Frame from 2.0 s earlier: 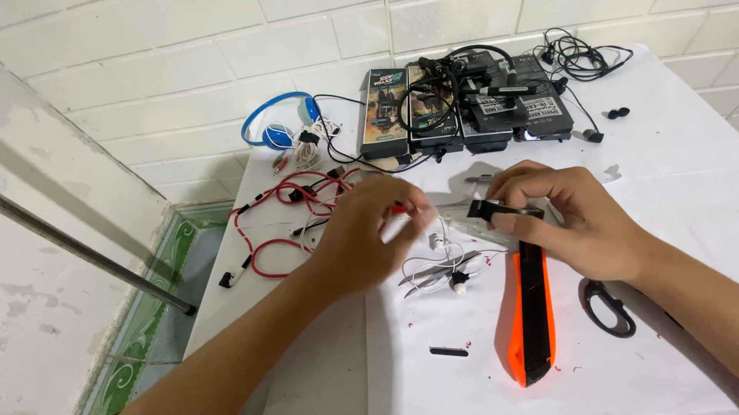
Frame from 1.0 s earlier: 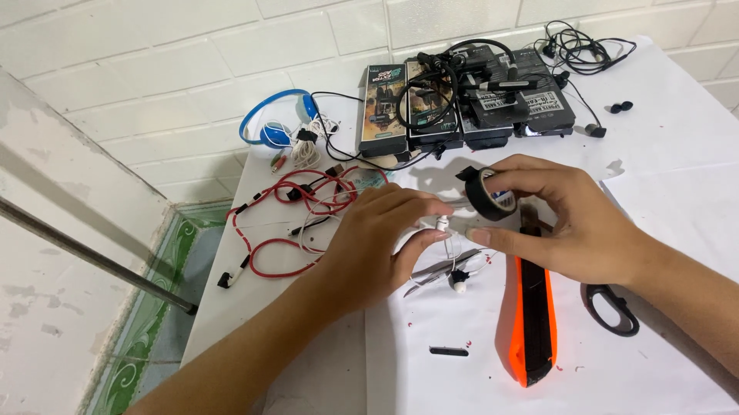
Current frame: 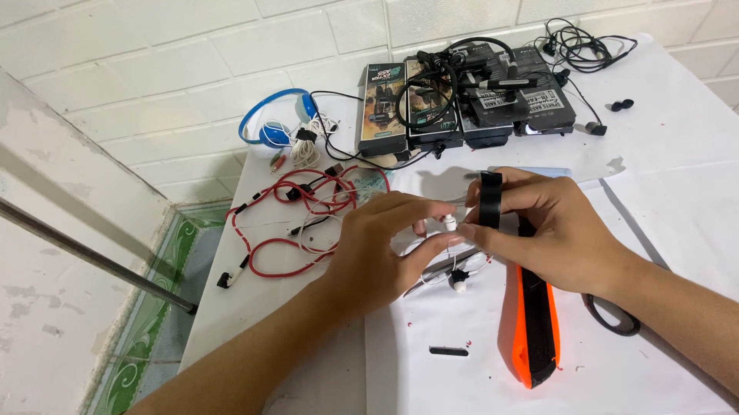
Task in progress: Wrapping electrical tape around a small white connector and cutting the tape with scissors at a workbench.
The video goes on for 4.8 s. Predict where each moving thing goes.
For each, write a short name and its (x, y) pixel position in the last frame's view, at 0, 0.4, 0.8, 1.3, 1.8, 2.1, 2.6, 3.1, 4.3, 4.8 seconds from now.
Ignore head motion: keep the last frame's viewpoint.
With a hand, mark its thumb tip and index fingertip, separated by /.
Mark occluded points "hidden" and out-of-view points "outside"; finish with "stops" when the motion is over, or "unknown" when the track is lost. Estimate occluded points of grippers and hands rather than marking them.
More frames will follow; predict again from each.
white earphones with white connector: (450, 222) (450, 227) (449, 230) (453, 235) (454, 226) (452, 226) (446, 216) (436, 213) (440, 222) (444, 226)
left hand: (460, 240)/(453, 210) (447, 225)/(451, 218) (449, 231)/(451, 230) (454, 241)/(455, 237) (454, 231)/(450, 229) (459, 246)/(450, 217) (447, 227)/(451, 199) (438, 223)/(446, 202) (450, 238)/(449, 207) (454, 241)/(452, 215)
right hand: (466, 230)/(463, 232) (466, 229)/(461, 230) (463, 232)/(460, 236) (463, 232)/(460, 238) (469, 225)/(462, 224) (466, 219)/(465, 227) (461, 225)/(456, 226) (465, 220)/(467, 232) (473, 224)/(494, 232) (477, 216)/(486, 227)

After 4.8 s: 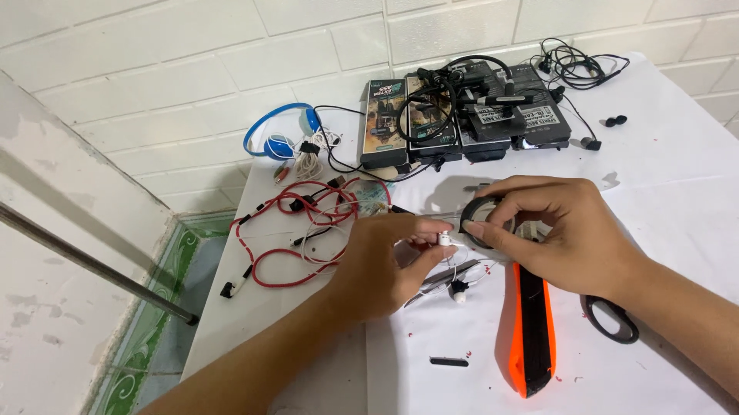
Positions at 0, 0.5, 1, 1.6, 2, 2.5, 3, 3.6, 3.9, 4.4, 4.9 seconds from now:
black electrical tape roll: (486, 220) (501, 211) (498, 220) (493, 220) (482, 216) (480, 213) (483, 211) (480, 231) (489, 220) (477, 229) (473, 235)
white earphones with white connector: (445, 239) (444, 241) (443, 243) (447, 247) (438, 240) (437, 240) (436, 236) (437, 232) (445, 243) (442, 257) (442, 257)
left hand: (454, 253)/(452, 227) (455, 254)/(453, 231) (454, 255)/(454, 229) (458, 259)/(457, 233) (455, 251)/(452, 224) (454, 248)/(447, 222) (451, 246)/(446, 222) (448, 248)/(446, 215) (449, 258)/(449, 233) (447, 246)/(451, 220) (442, 243)/(445, 237)
right hand: (476, 228)/(486, 240) (487, 237)/(520, 223) (488, 243)/(515, 236) (473, 238)/(507, 239) (493, 225)/(491, 248) (485, 235)/(473, 226) (481, 227)/(475, 218) (487, 266)/(469, 244) (474, 247)/(479, 238) (464, 250)/(467, 242) (458, 259)/(465, 250)

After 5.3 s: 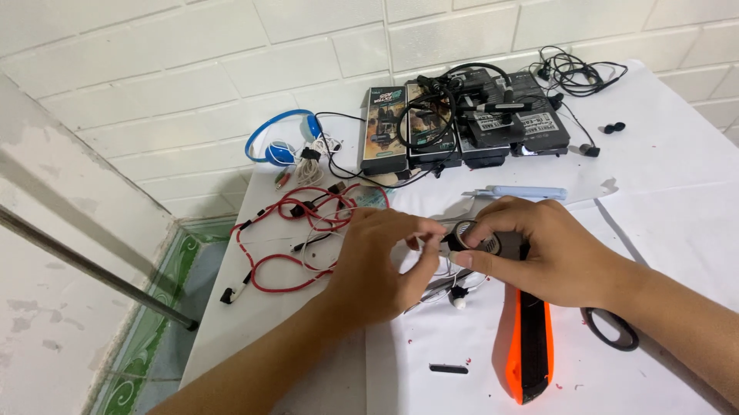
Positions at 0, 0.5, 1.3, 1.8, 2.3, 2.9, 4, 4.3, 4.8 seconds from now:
black electrical tape roll: (473, 240) (464, 253) (472, 256) (487, 241) (496, 235) (504, 231) (497, 212) (476, 208) (474, 209)
white earphones with white connector: (450, 266) (450, 266) (450, 266) (450, 266) (450, 266) (435, 256) (437, 227) (451, 233) (453, 234)
left hand: (435, 246)/(442, 238) (440, 240)/(439, 244) (443, 230)/(437, 242) (431, 223)/(425, 236) (416, 222)/(436, 229) (445, 269)/(441, 247) (443, 229)/(435, 216) (456, 240)/(446, 225) (446, 236)/(455, 224)
right hand: (459, 260)/(464, 257) (461, 258)/(468, 270) (473, 268)/(524, 285) (488, 246)/(501, 229) (486, 217)/(480, 229) (494, 213)/(486, 220) (494, 215)/(485, 206) (467, 248)/(450, 239) (477, 242)/(454, 240)

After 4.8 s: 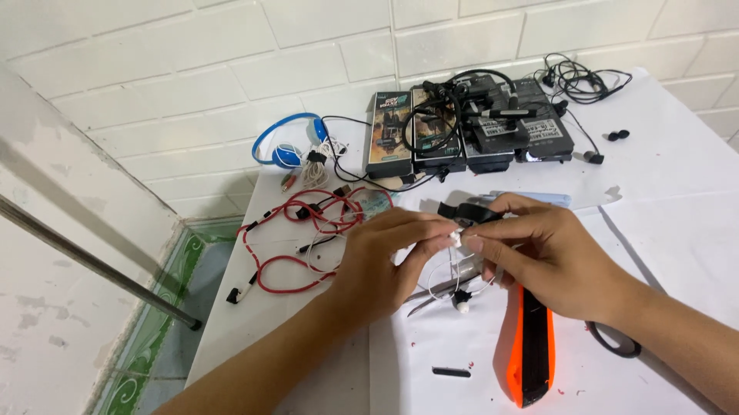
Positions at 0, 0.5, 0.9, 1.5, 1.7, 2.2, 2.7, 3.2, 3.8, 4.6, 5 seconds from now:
black electrical tape roll: (477, 213) (473, 221) (474, 224) (472, 224) (472, 225) (475, 217) (472, 219) (499, 207) (497, 248) (495, 245) (489, 246)
white earphones with white connector: (456, 237) (452, 244) (453, 248) (454, 249) (454, 249) (457, 242) (452, 241) (441, 239) (447, 252) (450, 254) (452, 258)
left hand: (449, 240)/(458, 228) (448, 248)/(452, 241) (449, 250)/(453, 242) (452, 249)/(455, 249) (456, 252)/(452, 249) (463, 266)/(455, 235) (458, 256)/(454, 228) (449, 251)/(439, 231) (455, 268)/(455, 239) (454, 264)/(456, 239) (458, 270)/(458, 243)
right hand: (479, 246)/(457, 244) (473, 252)/(450, 256) (470, 254)/(448, 256) (471, 255)/(448, 260) (471, 254)/(448, 261) (473, 244)/(453, 254) (467, 245)/(453, 264) (493, 216)/(567, 223) (481, 254)/(537, 238) (478, 256)/(499, 273) (469, 261)/(491, 270)

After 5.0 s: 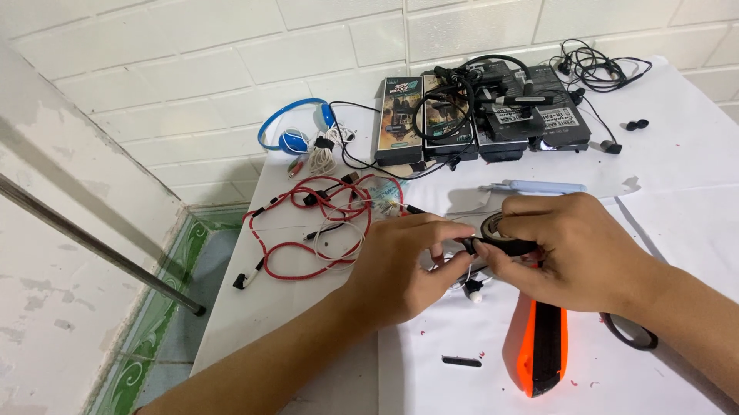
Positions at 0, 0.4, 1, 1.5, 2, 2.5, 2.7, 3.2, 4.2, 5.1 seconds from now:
black electrical tape roll: (506, 235) (510, 239) (508, 231) (506, 233) (502, 237) (501, 243) (501, 241) (487, 217) (469, 201) (481, 200)
white earphones with white connector: (472, 244) (474, 245) (466, 246) (472, 248) (472, 255) (483, 259) (481, 254) (469, 229) (463, 220) (475, 218)
left hand: (472, 259)/(474, 231) (476, 261)/(475, 234) (481, 258)/(481, 235) (482, 273)/(477, 240) (481, 269)/(480, 248) (476, 267)/(486, 253) (472, 265)/(486, 245) (469, 242)/(472, 224) (474, 236)/(462, 210) (473, 225)/(465, 199)
right hand: (484, 249)/(507, 259) (482, 251)/(524, 265) (476, 251)/(495, 247) (474, 258)/(490, 254) (475, 268)/(483, 260) (470, 276)/(490, 266) (469, 275)/(493, 259) (472, 257)/(470, 210) (474, 215)/(474, 237) (486, 221)/(488, 230)

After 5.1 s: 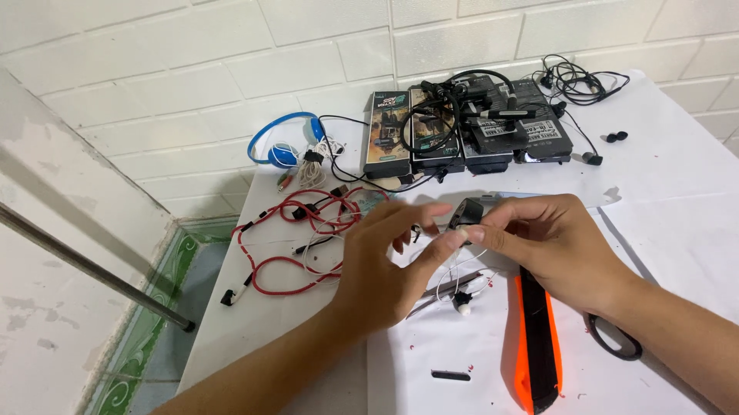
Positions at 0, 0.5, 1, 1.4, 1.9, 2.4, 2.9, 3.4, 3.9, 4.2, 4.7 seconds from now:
black electrical tape roll: (466, 213) (455, 220) (451, 230) (448, 228) (438, 219) (444, 224) (444, 234) (450, 244) stops
left hand: (458, 239)/(451, 212) (459, 250)/(452, 238) (457, 251)/(444, 251) (458, 250)/(446, 245) (461, 242)/(441, 234) (462, 248)/(447, 232) (458, 246)/(445, 243) (470, 265)/(455, 231) (470, 266)/(455, 236) stops
right hand: (472, 233)/(475, 242) (472, 231)/(466, 240) (471, 234)/(469, 243) (473, 237)/(474, 240) (477, 225)/(478, 265) (470, 232)/(476, 274) (471, 233)/(482, 263) (473, 226)/(488, 251) (468, 234)/(504, 252) stops

